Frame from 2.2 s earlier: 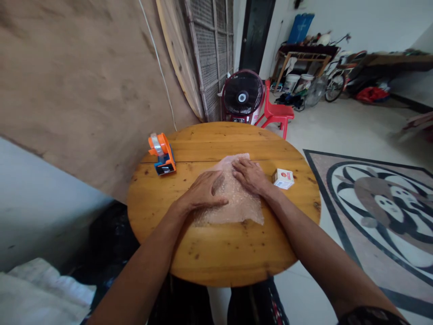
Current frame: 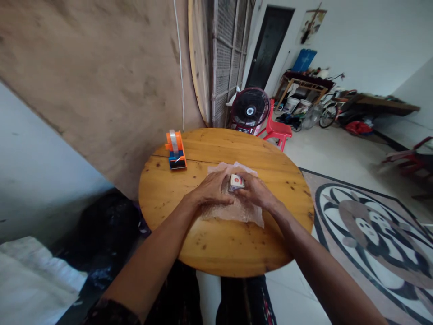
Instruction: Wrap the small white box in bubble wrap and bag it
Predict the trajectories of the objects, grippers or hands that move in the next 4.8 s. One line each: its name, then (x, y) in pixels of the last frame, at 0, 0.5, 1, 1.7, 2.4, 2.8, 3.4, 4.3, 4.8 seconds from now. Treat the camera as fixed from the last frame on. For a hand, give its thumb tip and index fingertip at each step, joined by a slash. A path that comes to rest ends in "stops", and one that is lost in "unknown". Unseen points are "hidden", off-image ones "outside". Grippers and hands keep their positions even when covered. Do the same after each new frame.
pinkish bubble wrap sheet: (232, 196) (232, 196) (233, 197) (234, 198) (236, 198) (235, 195) (234, 193) (235, 184) (235, 181)
right hand: (237, 191)/(234, 176) (235, 191)/(232, 176) (236, 192)/(231, 178) (242, 186)/(239, 174) (240, 189)/(238, 179) (250, 190)/(246, 171) (250, 215)/(241, 201) (246, 184)/(242, 185) (245, 180)/(243, 178)

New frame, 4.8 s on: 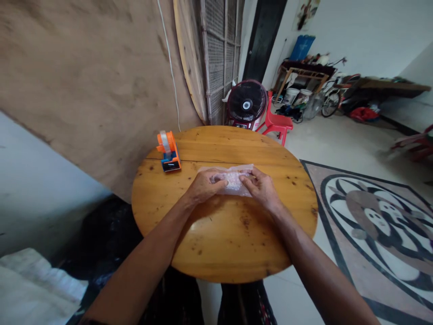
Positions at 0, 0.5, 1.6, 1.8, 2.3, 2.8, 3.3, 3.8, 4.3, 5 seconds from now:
pinkish bubble wrap sheet: (231, 181) (229, 179) (236, 188) (235, 189) (234, 188) (234, 189) (234, 188) (232, 187) stops
left hand: (227, 181)/(227, 182) (226, 180)/(228, 180) (226, 180)/(225, 179) (225, 180)/(225, 179) (225, 180)/(225, 178) (225, 180)/(226, 176) (224, 179)/(225, 175) (211, 178)/(212, 180) (214, 180)/(204, 172) (211, 177)/(207, 182)
right hand: (241, 178)/(240, 176) (235, 180)/(233, 179) (235, 179)/(239, 184) (236, 180)/(241, 185) (238, 178)/(234, 178) (236, 183)/(230, 180) (235, 183)/(229, 184) stops

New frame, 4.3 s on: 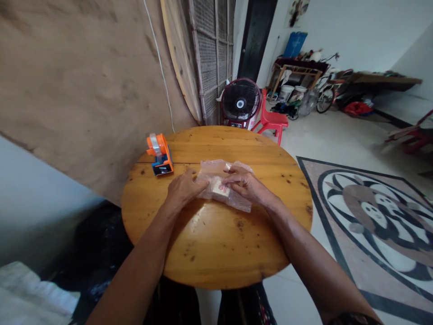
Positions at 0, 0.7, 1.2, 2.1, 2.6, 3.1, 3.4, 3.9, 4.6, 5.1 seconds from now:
pinkish bubble wrap sheet: (224, 187) (223, 187) (224, 188) (227, 189) (229, 184) (227, 184) (228, 185) (232, 185) stops
left hand: (206, 182)/(197, 175) (203, 179)/(199, 184) (214, 181)/(211, 185) (217, 180)/(215, 182) (217, 187)/(223, 187) (214, 192)/(212, 191) (215, 190)/(215, 192) (222, 193)/(224, 196) (220, 195)/(227, 194) (220, 196)/(225, 196)
right hand: (228, 185)/(222, 186) (227, 184)/(221, 186) (227, 184)/(222, 186) (226, 185)/(220, 186) (227, 185)/(220, 187) (227, 185)/(221, 186) (227, 185)/(220, 188) (227, 185)/(221, 189) (230, 183)/(225, 182) (248, 189)/(248, 183)

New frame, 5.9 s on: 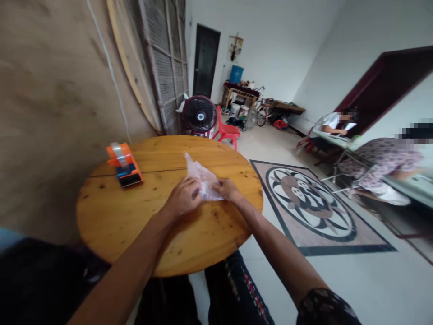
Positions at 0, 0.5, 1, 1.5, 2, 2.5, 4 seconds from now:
pinkish bubble wrap sheet: (204, 181) (201, 181) (200, 180) (198, 180) stops
right hand: (211, 188)/(216, 191) (209, 181)/(213, 187) (209, 185)/(212, 188) (205, 180)/(209, 184) (203, 180)/(204, 185) (206, 190)/(200, 183) (198, 163)/(206, 163)

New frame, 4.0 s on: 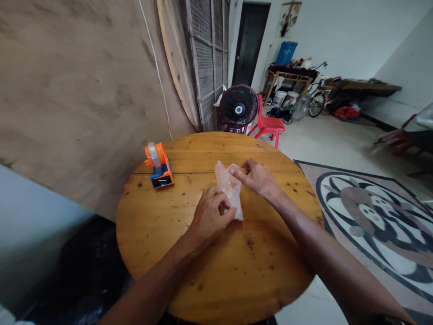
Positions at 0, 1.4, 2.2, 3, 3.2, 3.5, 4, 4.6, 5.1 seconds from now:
pinkish bubble wrap sheet: (229, 190) (231, 193) (231, 193) (234, 193) (235, 193) stops
left hand: (230, 208)/(229, 210) (231, 209)/(234, 185) (230, 209)/(230, 184) (231, 209)/(231, 187) (232, 209)/(235, 191) (232, 210)/(236, 198) (232, 211)/(237, 199) (235, 210)/(243, 193) (235, 209)/(241, 195)
right hand: (232, 171)/(242, 170) (235, 176)/(233, 165) (231, 169)/(230, 170) (237, 166)/(238, 167) (237, 165)/(237, 168) (238, 164)/(241, 169) (241, 165)/(241, 162) (242, 162)/(241, 159) (236, 173)/(235, 169)

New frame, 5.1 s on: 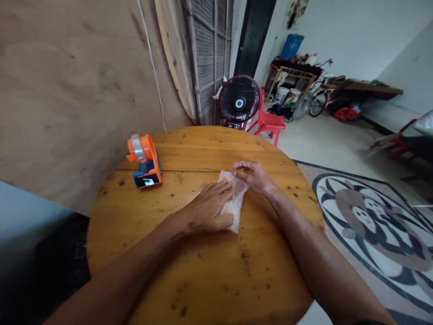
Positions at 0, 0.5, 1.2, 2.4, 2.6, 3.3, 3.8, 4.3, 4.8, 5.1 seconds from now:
left hand: (230, 217)/(238, 200) (233, 218)/(237, 196) (234, 216)/(235, 201) (235, 217)/(233, 177) (235, 217)/(234, 175) (235, 216)/(227, 175) (234, 216)/(229, 203) (233, 215)/(233, 203) (234, 215)/(232, 207) (233, 215)/(233, 201)
right hand: (233, 175)/(233, 170) (230, 167)/(233, 171) (247, 179)/(253, 189) (233, 186)/(235, 193) (232, 181)/(235, 189) (227, 178)/(230, 186) (229, 177)/(230, 185) (232, 185)/(230, 182) (231, 198)/(229, 190) (227, 198)/(226, 192)

